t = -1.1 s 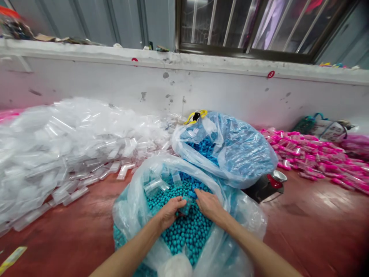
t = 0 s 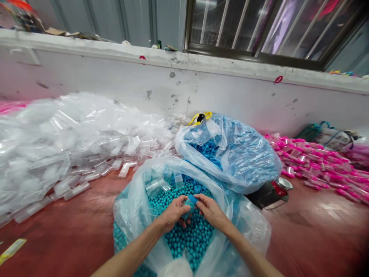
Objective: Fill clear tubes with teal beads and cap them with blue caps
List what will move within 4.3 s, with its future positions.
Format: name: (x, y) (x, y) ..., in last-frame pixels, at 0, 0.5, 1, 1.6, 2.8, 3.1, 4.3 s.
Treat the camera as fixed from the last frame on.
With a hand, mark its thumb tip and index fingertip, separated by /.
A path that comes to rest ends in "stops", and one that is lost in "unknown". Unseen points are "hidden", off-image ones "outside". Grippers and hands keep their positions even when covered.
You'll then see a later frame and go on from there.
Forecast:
clear plastic tube: (187, 210) (186, 211) (186, 214) (184, 218) (183, 219) (187, 227) (39, 244)
blue cap: (193, 200) (194, 203) (190, 203) (188, 207) (185, 209) (185, 212) (55, 234)
left hand: (193, 206)/(192, 204) (190, 207)/(189, 201) (191, 209)/(191, 201) (189, 208)/(188, 202) (190, 212)/(189, 203) (191, 213)/(191, 211) (171, 193)/(173, 184)
right hand: (198, 201)/(192, 197) (198, 204)/(192, 202) (197, 206)/(192, 205) (197, 211)/(188, 207) (180, 244)/(185, 201) (182, 240)/(185, 208) (182, 206)/(184, 209)

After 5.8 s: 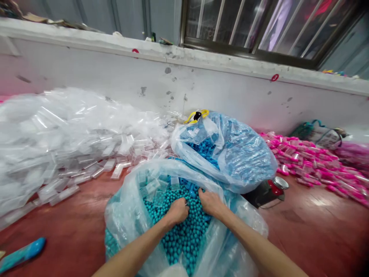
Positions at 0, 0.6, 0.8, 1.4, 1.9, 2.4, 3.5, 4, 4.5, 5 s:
clear plastic tube: (187, 206) (182, 208) (180, 210) (188, 207) (183, 209) (183, 216) (181, 219) (179, 219) (182, 223) (130, 227)
blue cap: hidden hidden hidden (202, 197) (194, 200) (187, 205) (185, 210) (182, 206) (183, 208) (121, 211)
left hand: (187, 208)/(188, 210) (187, 201)/(184, 204) (184, 205)/(180, 208) (198, 203)/(193, 206) (190, 204)/(188, 203) (188, 210)/(189, 204) (187, 211)/(185, 206) (186, 210)/(184, 198) (187, 210)/(188, 206) (124, 209)/(128, 199)

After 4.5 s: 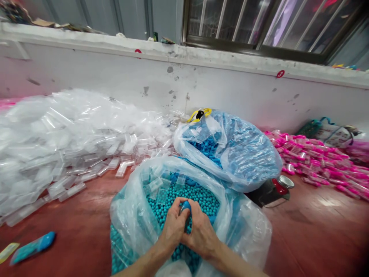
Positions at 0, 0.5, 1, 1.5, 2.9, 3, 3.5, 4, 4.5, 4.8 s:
clear plastic tube: (185, 220) (136, 222) (78, 225) stops
blue cap: (186, 206) (126, 208) (91, 217) stops
clear plastic tube: hidden hidden hidden (174, 192) (189, 221) (190, 224) (195, 230) (194, 232) (183, 209) (181, 207)
left hand: (190, 208)/(190, 204) (129, 206)/(133, 196) (181, 186)/(181, 182) (171, 195)/(175, 195) (189, 227)/(191, 229) (190, 229)/(193, 230) (195, 235)/(201, 234) (192, 236)/(195, 238) (185, 214)/(187, 214) (186, 210)/(185, 208)
right hand: (180, 230)/(184, 203) (191, 220)/(187, 211) (188, 186)/(180, 178) (192, 208)/(193, 209) (266, 221)/(263, 216) (266, 227)/(264, 225) (243, 218)/(237, 218) (213, 226)/(207, 229) (204, 202)/(197, 189) (197, 198)/(192, 198)

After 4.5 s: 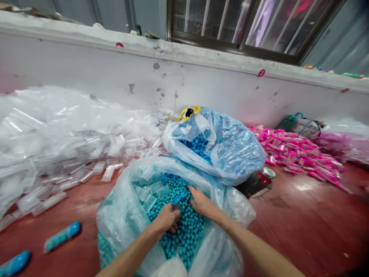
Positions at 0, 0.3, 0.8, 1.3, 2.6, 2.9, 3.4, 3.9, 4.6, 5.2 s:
clear plastic tube: (175, 209) (174, 206) (180, 205) (185, 201) (176, 216) (175, 216) (176, 215) (175, 218) (176, 218) (177, 220)
blue cap: hidden hidden hidden hidden (182, 205) (181, 206) (180, 206) (179, 208) (179, 209) (180, 212)
left hand: (178, 213)/(180, 213) (178, 209)/(178, 207) (183, 198)/(183, 197) (190, 200)/(187, 199) (181, 209)/(180, 208) (183, 211)/(180, 201) (182, 209)/(179, 200) (180, 211)/(179, 200) (182, 212)/(183, 204) (183, 214)/(183, 206)
right hand: (196, 199)/(189, 187) (189, 196)/(184, 197) (196, 201)/(196, 197) (197, 209)/(191, 201) (184, 207)/(179, 207) (185, 207)/(180, 212) (185, 208)/(178, 211) (185, 210)/(181, 219) (187, 215)/(182, 219) (187, 216)/(187, 228)

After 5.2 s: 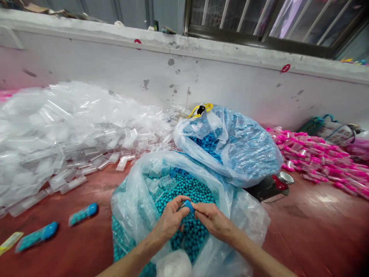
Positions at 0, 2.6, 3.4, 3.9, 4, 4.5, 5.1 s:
clear plastic tube: (184, 213) (60, 234) stops
blue cap: (187, 206) (63, 223) stops
clear plastic tube: hidden hidden (181, 213) (185, 209) (188, 210) (184, 209) (182, 202)
blue cap: hidden hidden hidden (197, 189) (196, 192) (196, 195) (195, 198)
left hand: (190, 208)/(191, 201) (171, 181)/(172, 175) (174, 196)/(177, 190) (179, 221)/(190, 210) (182, 218)/(188, 212) (180, 194)/(178, 193) (184, 202)/(185, 201)
right hand: (194, 211)/(194, 222) (192, 167)/(189, 162) (188, 194)/(182, 192) (197, 195)/(193, 185) (196, 197)/(192, 189) (198, 192)/(196, 186) (192, 200)/(191, 197)

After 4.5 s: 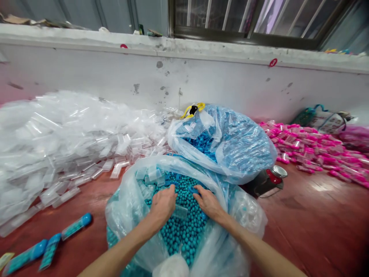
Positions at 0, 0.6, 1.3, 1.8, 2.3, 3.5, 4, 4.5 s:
clear plastic tube: (180, 212) (178, 206) (181, 202) (183, 199) (182, 201) (178, 206) (177, 208) (176, 209)
blue cap: (189, 198) (188, 201) (200, 232) stops
blue cap: hidden hidden hidden hidden (186, 193) (182, 197) (181, 201) (181, 205)
left hand: (176, 197)/(174, 197) (181, 206)/(181, 204) (180, 207)/(182, 203) (192, 198)/(191, 205) (187, 197)/(188, 200) (183, 199)/(181, 193) (184, 205)/(181, 194) (182, 208)/(179, 194)
right hand: (195, 194)/(192, 188) (189, 203)/(187, 199) (199, 194)/(197, 193) (193, 194)/(190, 198) (192, 193)/(186, 191) (186, 202)/(187, 214) (185, 204)/(184, 216) (185, 209)/(184, 221)

